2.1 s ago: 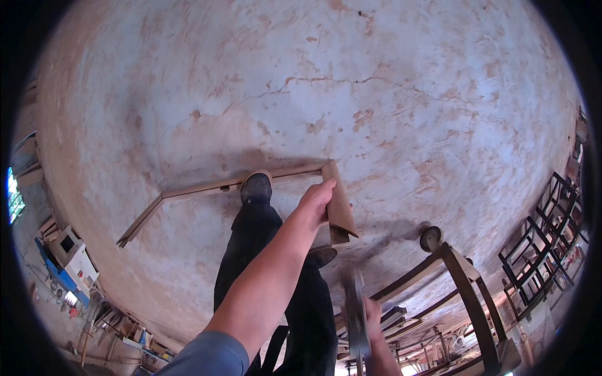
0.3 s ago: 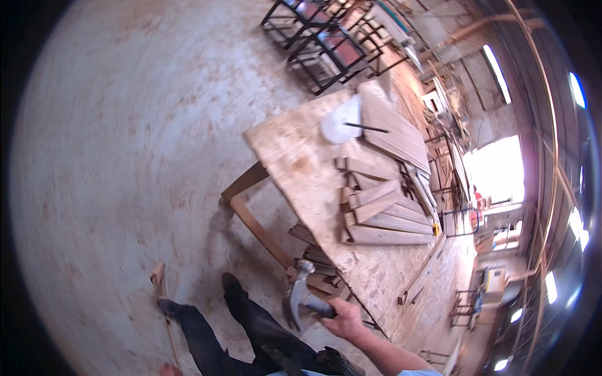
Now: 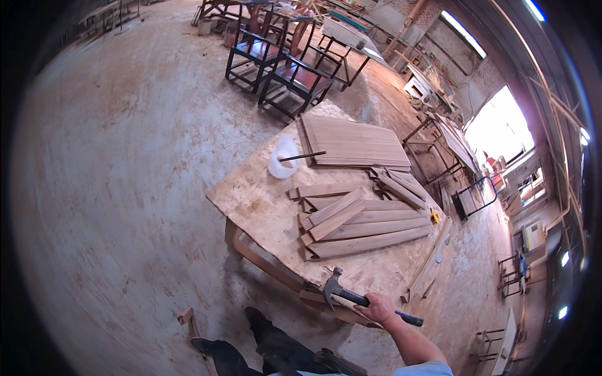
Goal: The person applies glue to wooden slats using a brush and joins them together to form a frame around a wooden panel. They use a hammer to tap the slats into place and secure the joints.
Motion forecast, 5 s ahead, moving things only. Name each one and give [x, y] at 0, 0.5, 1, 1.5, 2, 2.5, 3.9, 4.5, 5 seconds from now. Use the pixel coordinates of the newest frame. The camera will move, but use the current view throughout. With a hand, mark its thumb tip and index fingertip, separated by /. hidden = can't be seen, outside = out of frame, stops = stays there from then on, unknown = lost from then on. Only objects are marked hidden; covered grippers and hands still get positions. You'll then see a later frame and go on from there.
claw hammer: [354, 297] [366, 296] [359, 294] [359, 294] [359, 294] [359, 294] [367, 276] [298, 339] [193, 346]
wide wooden panel: [353, 141] [353, 141] [353, 141] [347, 150] [351, 145] [367, 123] outside outside outside
left hand: outside outside outside outside outside [176, 320]/[166, 311] outside outside outside
right hand: [356, 308]/[366, 301] [370, 291]/[374, 282] [353, 170]/[347, 175] [344, 162]/[339, 170] [349, 149]/[343, 151] [402, 132]/[390, 133] [382, 286]/[379, 276] [301, 347]/[300, 338] [203, 356]/[201, 348]

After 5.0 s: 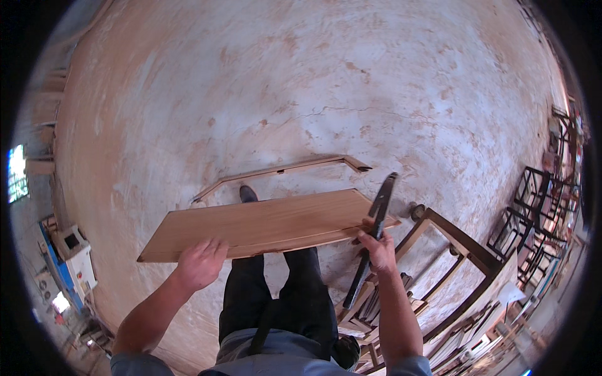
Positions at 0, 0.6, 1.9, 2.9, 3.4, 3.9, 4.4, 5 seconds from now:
claw hammer: [377, 226] [376, 210] [375, 190] [364, 180] [352, 179] [349, 175] [325, 214] [317, 217]
wide wooden panel: [265, 226] [268, 199] [250, 187] [241, 186] [261, 175] [268, 171] [270, 171] [275, 173]
left hand: [217, 257]/[221, 243] [224, 240]/[228, 230] [228, 229]/[231, 219] [241, 211]/[243, 204] [248, 203]/[252, 195] [250, 194]/[253, 187] stops
right hand: [358, 235]/[360, 224] [356, 216]/[359, 217] [359, 199]/[362, 199] [353, 183]/[356, 190] [340, 183]/[342, 188] [335, 179]/[339, 180] [314, 223]/[319, 222] [313, 228]/[318, 224]

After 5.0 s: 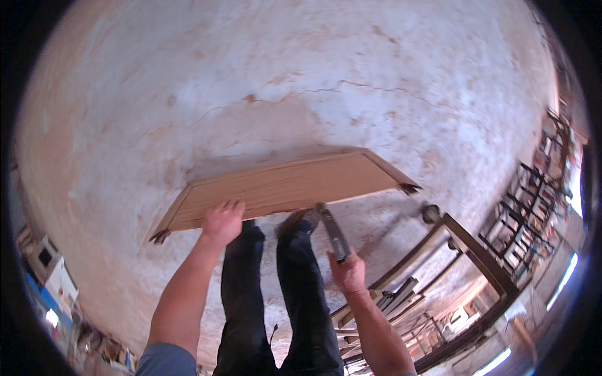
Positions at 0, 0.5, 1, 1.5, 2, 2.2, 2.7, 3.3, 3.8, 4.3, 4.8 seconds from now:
claw hammer: [337, 240] [354, 319] [365, 347] [391, 369] [396, 359] [398, 357] [391, 361] stops
wide wooden panel: [282, 188] [286, 175] [290, 171] [259, 170] [380, 241] [395, 229] stops
short wooden slat with tenons: hidden hidden hidden [470, 344] [470, 344] [470, 344] [467, 342] [488, 348] [514, 327] [520, 313] [524, 313]
left hand: [236, 214]/[240, 206] [236, 216]/[235, 196] [230, 217]/[226, 193] [176, 237]/[170, 207] [392, 350]/[404, 327] [465, 355]/[477, 346] [464, 334]/[473, 333] [482, 347]/[491, 336] [506, 330]/[514, 317] [512, 318]/[518, 302] [517, 317]/[525, 300]
right hand: [334, 258]/[341, 252] [349, 330]/[359, 325] [358, 357]/[364, 357] outside [403, 371]/[407, 370] [405, 373]/[410, 372] outside [480, 348]/[481, 342] [492, 334]/[490, 333] [507, 315]/[505, 311] [502, 321]/[500, 319]

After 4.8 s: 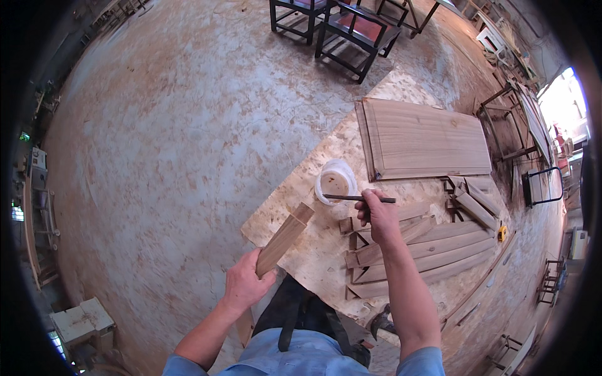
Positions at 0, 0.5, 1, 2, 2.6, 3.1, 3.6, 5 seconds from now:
short wooden slat with tenons: [277, 247] [279, 248] [283, 255] [276, 287] [221, 246] [226, 227] [232, 224] [244, 229]
thin dark glue brush: [357, 198] [357, 231] [364, 237] [363, 248] [366, 205] [376, 197] [356, 240] [334, 256]
left hand: [274, 272]/[260, 248] [275, 275]/[261, 251] [274, 281]/[263, 255] [265, 281]/[286, 288] [205, 238]/[224, 226] [228, 231]/[220, 210] [240, 229]/[228, 206] [236, 216]/[241, 219]
right hand: [368, 190]/[363, 195] [365, 232]/[360, 231] [366, 241]/[363, 242] [370, 249]/[365, 246] [353, 201]/[352, 194] [379, 192]/[371, 196] [362, 236]/[357, 237] [334, 274]/[335, 264]

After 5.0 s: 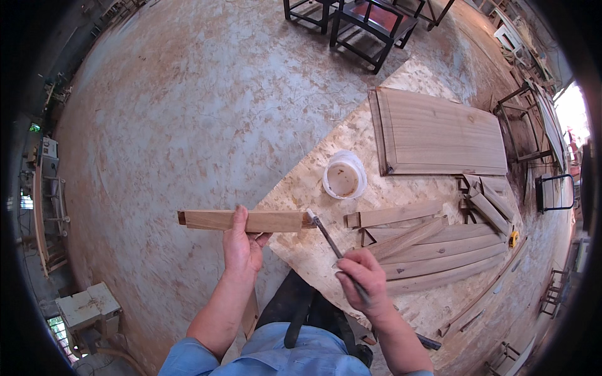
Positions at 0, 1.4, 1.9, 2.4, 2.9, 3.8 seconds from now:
claw hammer: [425, 341] [409, 313] [425, 303] [345, 345] [295, 338] [236, 321]
short wooden slat with tenons: [246, 221] [212, 323] [229, 375] [249, 369] [251, 356] [252, 353]
thin dark glue brush: [339, 255] [374, 186] [374, 186] hidden hidden hidden
left hand: [240, 206]/[246, 209] [225, 325]/[219, 316] [236, 372]/[233, 370] [253, 366]/[247, 366] [253, 355]/[246, 351] [253, 350]/[245, 347]
right hand: [338, 273]/[339, 263] [407, 326]/[422, 310] [418, 329]/[426, 324] [333, 361]/[335, 354] [293, 354]/[294, 351] [247, 321]/[246, 314]

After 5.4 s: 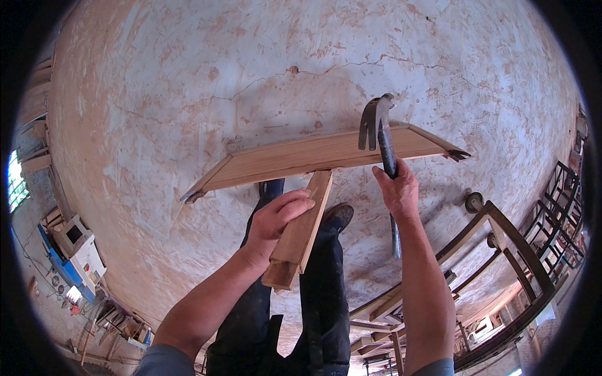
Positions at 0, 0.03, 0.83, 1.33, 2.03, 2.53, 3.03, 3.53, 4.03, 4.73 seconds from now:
claw hammer: [386, 150] [386, 151] [385, 150] [384, 151] [381, 155] [379, 154] [380, 155] [360, 290] [324, 242] [306, 241]
wide wooden panel: [315, 155] [315, 155] [315, 155] [315, 155] [315, 155] [315, 155] [315, 155] [322, 150] [324, 152] [328, 147]
short wooden slat with tenons: [301, 230] [301, 230] [310, 226] [312, 226] [319, 232] [317, 236] [321, 202] [316, 192] [314, 177] [310, 168]
left hand: [306, 225]/[312, 205] [306, 225]/[312, 205] [314, 220]/[318, 199] [314, 216]/[319, 199] [319, 220]/[324, 202] [318, 221]/[324, 206] [312, 188]/[323, 174] [302, 186]/[294, 150] [295, 184]/[292, 151] [302, 176]/[290, 146]
right hand: [376, 171]/[387, 157] [375, 171]/[387, 157] [375, 170]/[387, 155] [374, 171]/[385, 155] [373, 176]/[385, 161] [373, 176]/[384, 159] [373, 174]/[384, 161] [353, 310]/[360, 283] [322, 270]/[335, 261] [315, 257]/[329, 250]

